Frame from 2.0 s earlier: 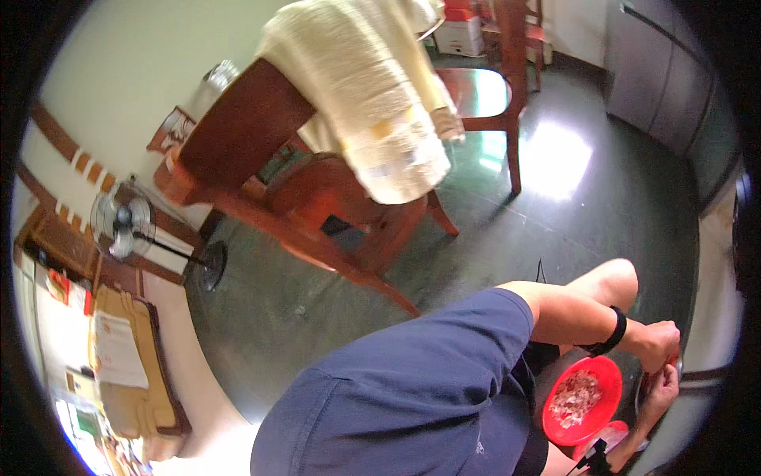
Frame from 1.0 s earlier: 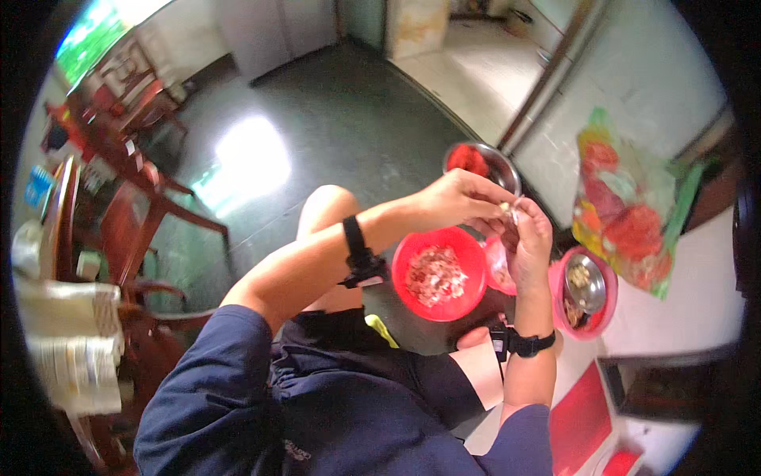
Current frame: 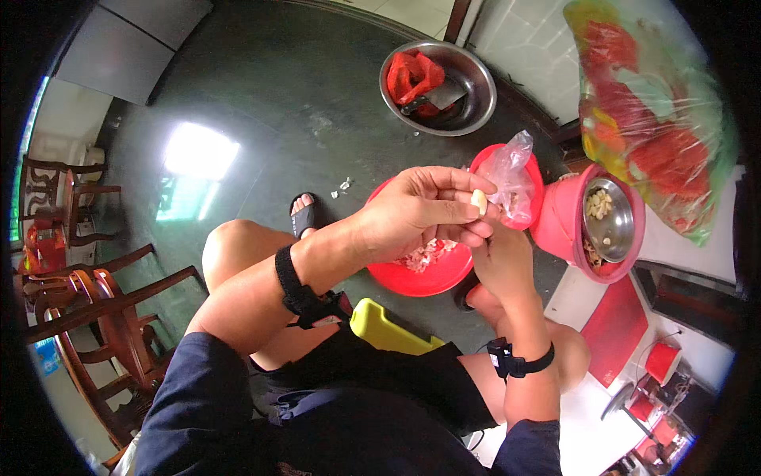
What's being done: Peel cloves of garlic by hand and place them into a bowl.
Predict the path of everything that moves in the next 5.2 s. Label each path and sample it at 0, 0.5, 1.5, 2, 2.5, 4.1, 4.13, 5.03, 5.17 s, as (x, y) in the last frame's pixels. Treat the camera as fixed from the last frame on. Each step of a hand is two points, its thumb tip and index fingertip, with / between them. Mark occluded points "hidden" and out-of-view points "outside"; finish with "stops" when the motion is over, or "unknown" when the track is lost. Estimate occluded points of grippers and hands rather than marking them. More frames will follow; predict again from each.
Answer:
plump garlic clove: (479, 202) (483, 203) (500, 225) (490, 223) (485, 224) hidden hidden hidden hidden
left hand: (472, 200)/(488, 190) (470, 192)/(488, 188) (490, 228)/(494, 219) (489, 234)/(490, 222) (486, 240)/(488, 218) (461, 219)/(448, 209) (462, 222)/(451, 210) (496, 208)/(508, 194) (499, 197)/(505, 190)
right hand: (474, 231)/(479, 236) (488, 228)/(487, 223) (506, 233)/(511, 220) (502, 228)/(493, 238) (489, 228)/(471, 234) (621, 224)/(610, 219) (620, 225)/(610, 220) (546, 214)/(510, 181) (522, 219)/(515, 188)

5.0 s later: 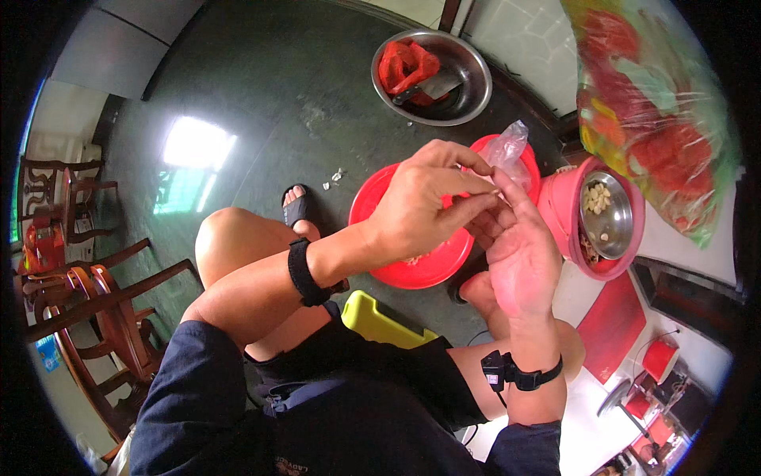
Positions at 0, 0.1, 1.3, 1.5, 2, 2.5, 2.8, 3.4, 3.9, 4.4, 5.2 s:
small garlic clove: (495, 190) (495, 180) (489, 189) (491, 190) (479, 192) (499, 185) (494, 190) (489, 185) (492, 185) (483, 193) (491, 185)
left hand: (482, 201)/(494, 187) (484, 190)/(491, 182) (477, 196)/(486, 179) (472, 197)/(484, 183) (461, 200)/(478, 186) (493, 192)/(500, 184) (492, 197)/(498, 190) (474, 194)/(487, 177) (474, 189)/(482, 176) (466, 197)/(474, 186) (474, 197)/(488, 180)
right hand: (535, 209)/(497, 173) (509, 214)/(502, 181) (498, 198)/(496, 193) (499, 197)/(496, 195) (486, 194)/(488, 190) (519, 192)/(515, 189) (502, 197)/(505, 180) (494, 191)/(499, 187) (501, 191)/(503, 185) (490, 196)/(492, 194) (497, 189)/(496, 188)

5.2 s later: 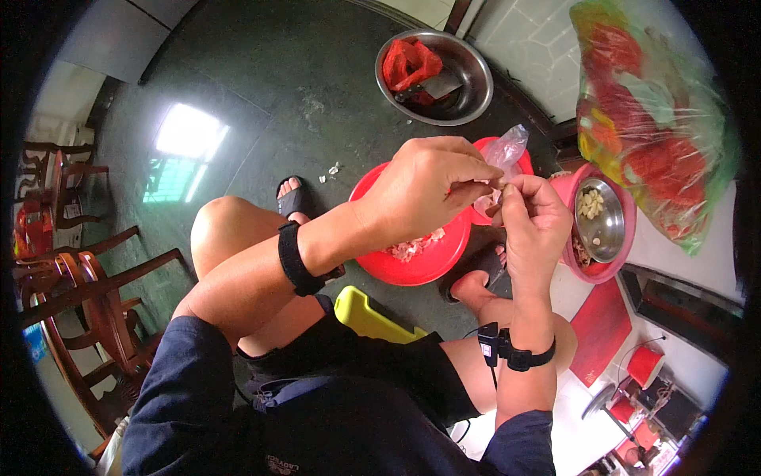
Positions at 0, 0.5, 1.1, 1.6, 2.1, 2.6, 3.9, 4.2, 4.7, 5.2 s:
left hand: (482, 194)/(497, 177) (495, 194)/(503, 182) (498, 188)/(508, 180) (497, 180)/(504, 171) (496, 184)/(499, 181) (497, 181)/(505, 184) (485, 171)/(495, 170) (486, 170)/(497, 167) (482, 175)/(493, 170) (484, 180)/(490, 177)
right hand: (503, 188)/(502, 186) (508, 192)/(510, 187) (509, 190)/(514, 187) (521, 192)/(520, 181) (511, 192)/(512, 188) (509, 193)/(508, 186) (501, 193)/(502, 189) (523, 186)/(516, 180) (508, 188)/(512, 175) (500, 183)/(501, 184)

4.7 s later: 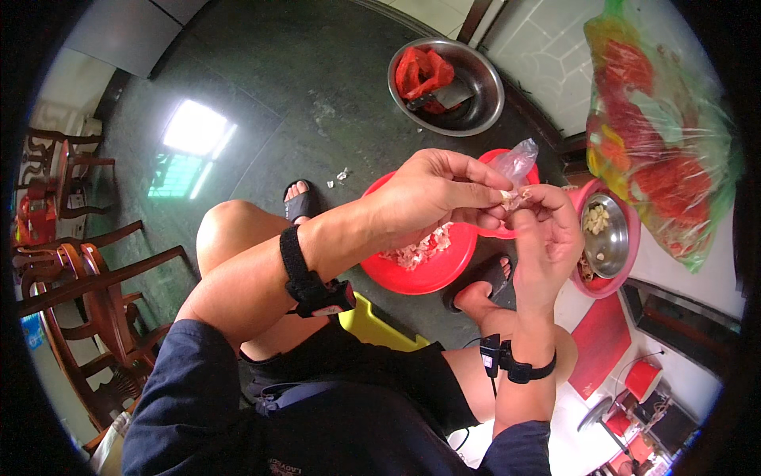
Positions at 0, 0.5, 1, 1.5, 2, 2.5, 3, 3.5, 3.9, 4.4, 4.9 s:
small garlic clove: (509, 196) (505, 199) (503, 196) (498, 192) (499, 194) (498, 191) (504, 200) (498, 209) (505, 207) (504, 190) (499, 194)
left hand: (495, 191)/(505, 186) (497, 196)/(502, 193) (491, 181)/(502, 190) (487, 174)/(495, 186) (495, 176)/(495, 190) (502, 191)/(506, 190) (500, 208)/(515, 187) (497, 211)/(502, 179) (502, 208)/(520, 179) (496, 184)/(518, 176) (486, 178)/(502, 185)
right hand: (520, 204)/(524, 192) (512, 199)/(512, 200) (512, 204)/(514, 192) (506, 202)/(509, 191) (504, 203)/(511, 196) (510, 203)/(515, 197) (521, 207)/(524, 200) (504, 201)/(511, 199) (516, 197)/(513, 201) (528, 209)/(532, 214) (506, 217)/(521, 199)

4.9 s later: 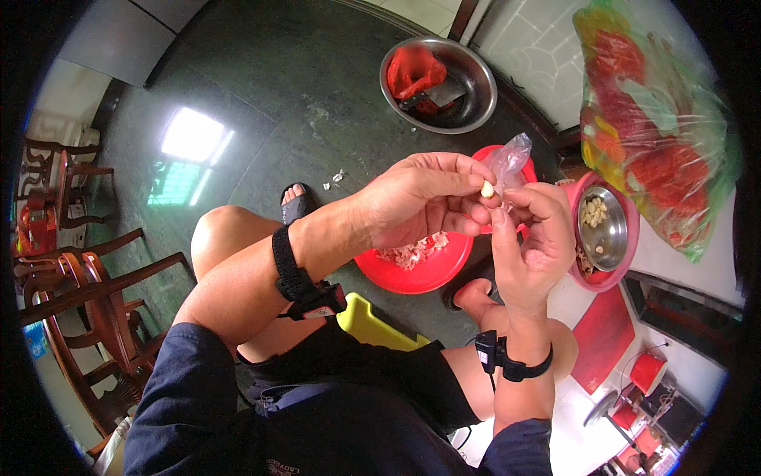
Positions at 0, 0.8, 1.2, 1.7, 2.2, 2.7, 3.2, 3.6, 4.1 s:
small garlic clove: (487, 189) (485, 195) (493, 204) (471, 186) hidden hidden hidden hidden hidden
left hand: (474, 174)/(491, 180) (475, 186)/(480, 185) (490, 190)/(497, 194) (471, 176)/(474, 180) (485, 196)/(483, 204) (445, 164)/(444, 171) (370, 142)/(377, 151) (367, 140)/(376, 144) (371, 155)/(377, 157)
right hand: (496, 212)/(510, 193) (491, 204)/(497, 198) (507, 201)/(509, 198) (483, 212)/(498, 214) (563, 210)/(562, 201) (532, 211)/(536, 205) (408, 252)/(415, 236) (415, 237)/(421, 237) (403, 227)/(416, 216)

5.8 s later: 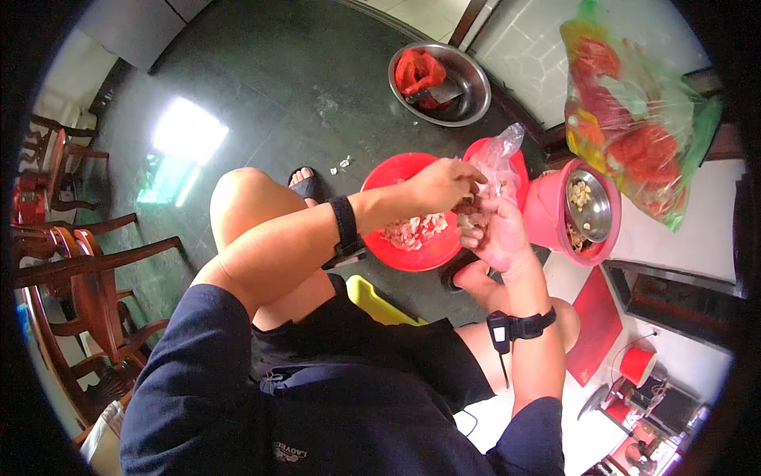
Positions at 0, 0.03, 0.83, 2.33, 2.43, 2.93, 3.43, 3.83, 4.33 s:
garlic clove with papery skin: (471, 202) (468, 204) (484, 194) (524, 158) (522, 157) (516, 147) (516, 132) (513, 146) (517, 137)
left hand: (470, 189)/(484, 181) (462, 182)/(475, 177) (472, 209)/(480, 196) (503, 161)/(518, 149) (502, 160)/(517, 149) (514, 157)/(518, 143) (515, 140)/(518, 135) (512, 149)/(513, 138) (516, 139)/(520, 138)
right hand: (481, 192)/(462, 195) (478, 197)/(460, 196) (503, 174)/(478, 169) (522, 167)/(519, 164) (522, 164)/(520, 163) (520, 157)/(520, 154) (533, 154)/(535, 148) (523, 146)/(523, 144) (538, 146)/(533, 144)

